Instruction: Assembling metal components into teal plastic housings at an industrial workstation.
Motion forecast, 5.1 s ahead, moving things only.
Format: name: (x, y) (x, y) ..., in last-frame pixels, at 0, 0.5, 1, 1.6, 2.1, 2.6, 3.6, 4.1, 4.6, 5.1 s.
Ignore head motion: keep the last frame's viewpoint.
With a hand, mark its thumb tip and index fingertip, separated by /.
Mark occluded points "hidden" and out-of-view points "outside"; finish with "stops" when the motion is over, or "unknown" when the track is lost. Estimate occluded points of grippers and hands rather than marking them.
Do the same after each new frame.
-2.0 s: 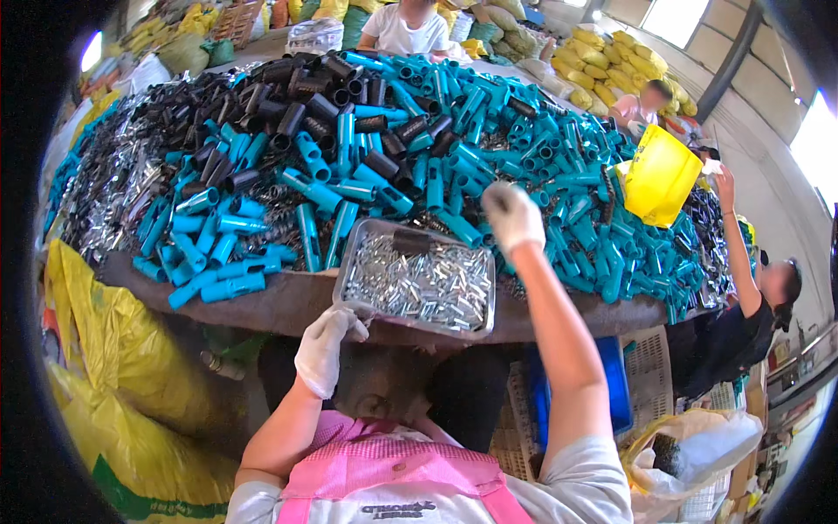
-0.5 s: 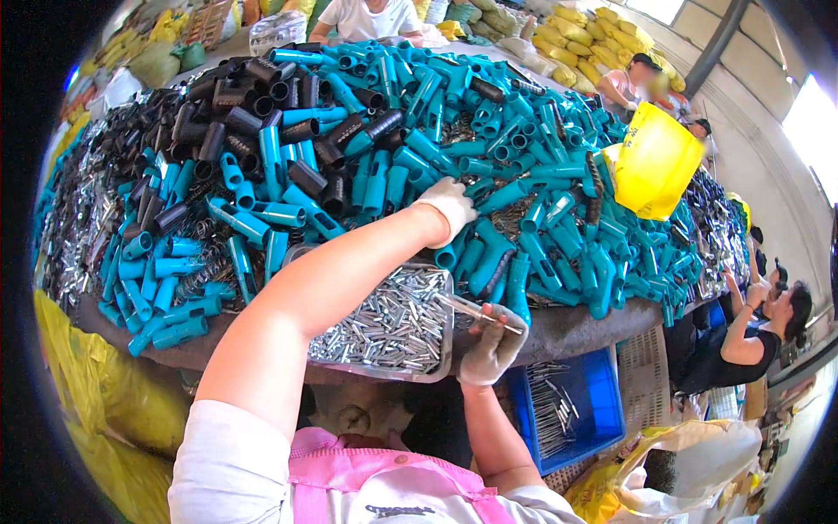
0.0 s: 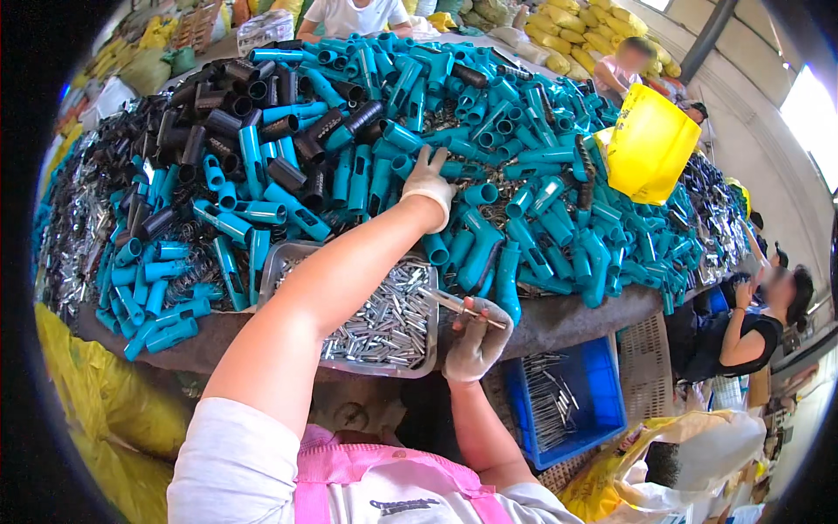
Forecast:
slotted silver metal tube: (449, 301) (447, 299) (425, 345) (349, 396) (303, 414) (310, 414) (392, 414) (319, 393) (369, 403) (397, 405)
silver metal sleeve: hidden hidden (333, 338) (287, 396) (287, 401) (285, 385) (311, 408) (330, 440) (352, 429) (370, 435)
thin metal rod: (488, 318) (488, 317) (498, 362) (411, 389) (342, 426) (345, 417) (447, 418) hidden hidden hidden
left hand: (451, 192)/(447, 158) (445, 180)/(447, 160) (337, 348)/(336, 311) (304, 399)/(298, 376) (272, 377)/(285, 368) (289, 389)/(296, 375) (302, 413)/(304, 393) (334, 429)/(334, 392) (353, 427)/(364, 409) (383, 423)/(389, 402)
right hand: (480, 316)/(484, 311) (481, 312)/(485, 307) (499, 363)/(500, 350) (414, 390)/(407, 386) (352, 436)/(353, 452) (364, 421)/(374, 445) (455, 418)/(443, 429) (363, 455)/(365, 457) (387, 393)/(378, 388) (504, 398)/(513, 391)

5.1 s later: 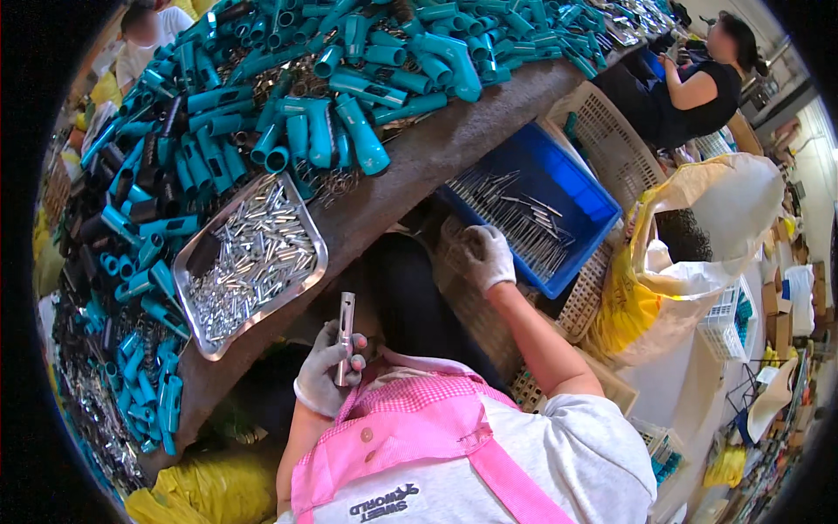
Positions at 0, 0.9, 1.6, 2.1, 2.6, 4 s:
slotted silver metal tube: (347, 318) (345, 309) (371, 314) (230, 321) (234, 349) (214, 358)
silver metal sleeve: (343, 364) (341, 349) (358, 358) (247, 352) (251, 376) (235, 384)
thin metal rod with head: hidden hidden (542, 184) (264, 333) (274, 348) (269, 365)
left hand: (343, 345)/(342, 321) (338, 326)/(339, 311) (364, 339)/(371, 318) (245, 344)/(245, 328) (248, 369)/(244, 352) (232, 377)/(219, 356)
right hand: (468, 247)/(471, 234) (447, 166)/(446, 159) (524, 191)/(523, 184) (290, 343)/(282, 334) (298, 359)/(288, 343) (290, 367)/(282, 365)

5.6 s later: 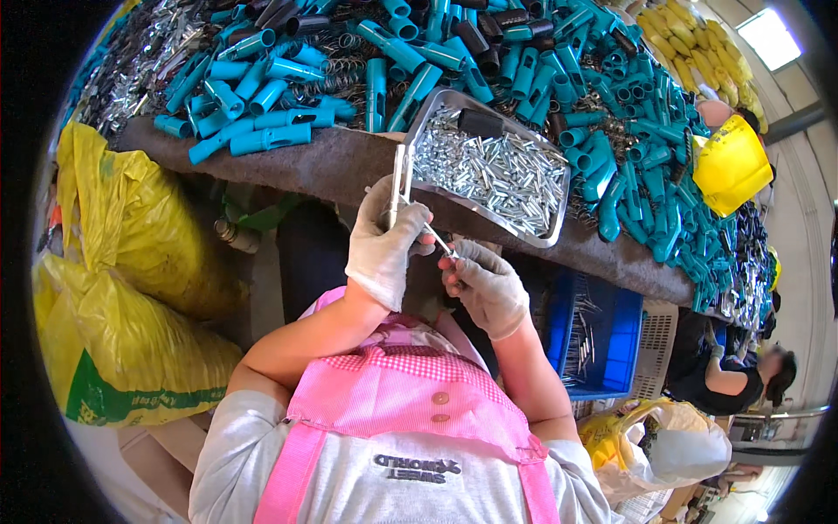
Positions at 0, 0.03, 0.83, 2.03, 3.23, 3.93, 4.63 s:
slotted silver metal tube: (402, 177) (401, 176) (399, 186) (463, 274) (464, 288) (473, 298) (472, 284)
silver metal sleeve: (395, 217) (394, 218) (395, 225) (411, 288) (410, 297) (422, 310) (427, 300)
thin metal rod with head: (437, 240) (437, 240) (437, 247) (512, 268) (512, 284) (505, 289) hidden
left hand: (419, 208)/(405, 181) (419, 209)/(404, 181) (420, 219)/(398, 188) (438, 281)/(461, 273) (442, 287)/(462, 283) (455, 301)/(473, 292) (449, 284)/(471, 280)
right hand: (460, 262)/(450, 250) (461, 261)/(450, 251) (453, 267)/(449, 266) (515, 276)/(511, 266) (508, 290)/(502, 284) (501, 298)/(491, 284) (500, 268)/(492, 262)

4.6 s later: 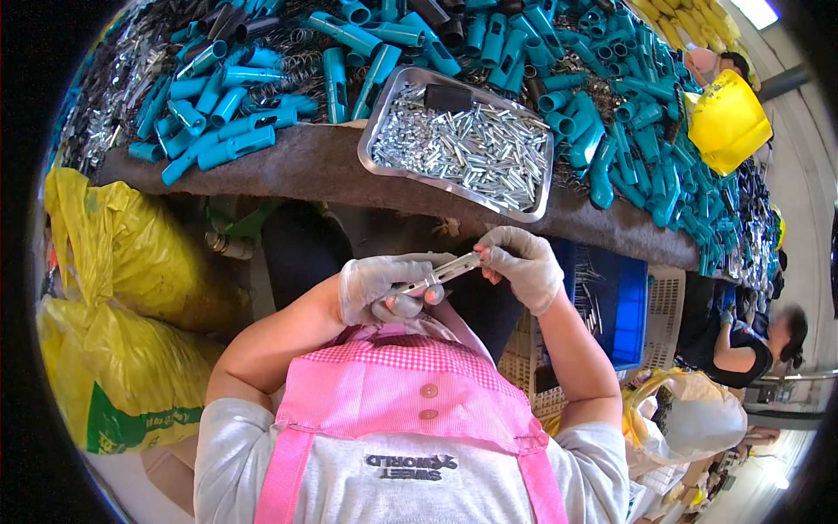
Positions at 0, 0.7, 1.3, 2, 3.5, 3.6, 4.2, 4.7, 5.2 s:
slotted silver metal tube: (456, 269) (407, 211) (412, 204) (420, 199) (434, 274) (441, 276) (453, 270) (410, 198) (408, 191)
silver metal sleeve: (410, 291) (372, 265) (378, 253) (382, 241) (393, 282) (403, 281) (399, 295) (376, 239) (375, 232)
wire coil spring: hidden hidden (532, 65) (505, 137) (472, 252) (467, 266) (477, 244) (413, 194) (410, 188)
left hand: (430, 272)/(455, 264) (387, 235)/(404, 211) (390, 226)/(408, 208) (395, 216)/(416, 202) (409, 282)/(418, 275) (415, 282)/(421, 272) (417, 278)/(435, 285) (388, 216)/(398, 209) (381, 204)/(394, 200)
right hand: (483, 248)/(476, 242) (471, 63)/(478, 51) (530, 56)/(527, 66) (506, 140)/(506, 141) (474, 261)/(441, 238) (473, 237)/(462, 225) (459, 219)/(437, 210) (592, 78)/(606, 38) (570, 85)/(573, 56)

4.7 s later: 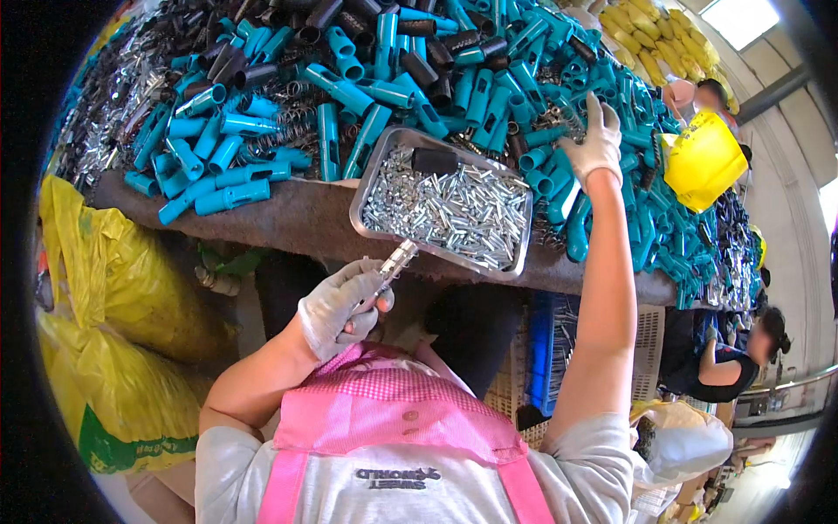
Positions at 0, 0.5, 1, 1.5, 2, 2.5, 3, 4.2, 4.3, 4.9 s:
slotted silver metal tube: (398, 261) (395, 253) (419, 300) hidden hidden hidden hidden hidden hidden hidden
silver metal sleeve: (367, 297) (366, 290) (382, 312) (364, 329) (375, 336) hidden hidden hidden hidden (383, 314)
wire coil spring: (401, 257) (398, 250) (422, 300) hidden hidden hidden hidden hidden hidden hidden
teal plastic housing: hidden (552, 133) (483, 280) (432, 305) (422, 323) (409, 313) (395, 265) (401, 264) (400, 264) (419, 258)
left hand: (378, 277)/(387, 269) (371, 265)/(382, 260) (399, 309)/(406, 298) (385, 308)/(402, 309) (405, 302)/(421, 317) (411, 304)/(421, 309) (374, 262)/(390, 283) (387, 273)/(393, 258) (387, 274)/(392, 258) (384, 322)/(375, 270)
right hand: (570, 137)/(585, 96) (548, 146)/(552, 115) (498, 302)/(480, 266) (451, 279)/(440, 289) (450, 286)/(442, 299) (427, 269)/(417, 273) (467, 218)/(465, 210) (409, 289)/(406, 278) (408, 289)/(406, 277) (417, 264)/(416, 254)

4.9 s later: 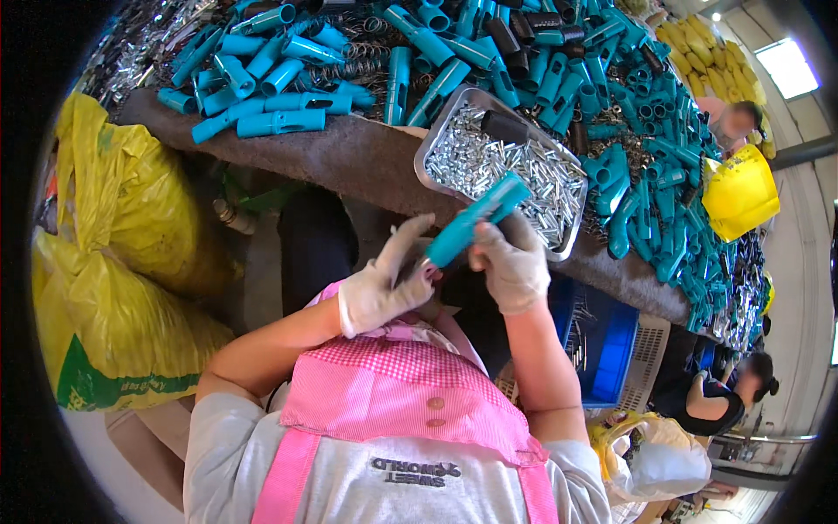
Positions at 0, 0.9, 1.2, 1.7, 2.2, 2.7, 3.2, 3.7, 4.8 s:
silver metal sleeve: (429, 272) (387, 308) (401, 303) (404, 300) (396, 298) (389, 296) (382, 294) (381, 298) (396, 315)
teal plastic housing: (478, 220) (402, 226) (427, 221) (441, 223) (428, 219) (419, 215) (400, 214) (411, 215) (444, 234)
small metal pin: hidden hidden (452, 219) (440, 220) (426, 223) hidden hidden hidden hidden
left hand: (431, 281)/(428, 225) (390, 219)/(419, 220) (417, 222)/(430, 217) (433, 232)/(437, 218) (431, 243)/(427, 218) (418, 228)/(420, 214) (391, 208)/(406, 203) (399, 202)/(423, 212) (434, 219)/(468, 240)
right hand: (476, 227)/(474, 216) (481, 155)/(484, 147) (455, 226)/(457, 216) (445, 238)/(456, 233) (436, 229)/(447, 234) (456, 202)/(444, 214) (468, 175)/(471, 169) (488, 175)/(489, 169) (472, 234)/(457, 228)

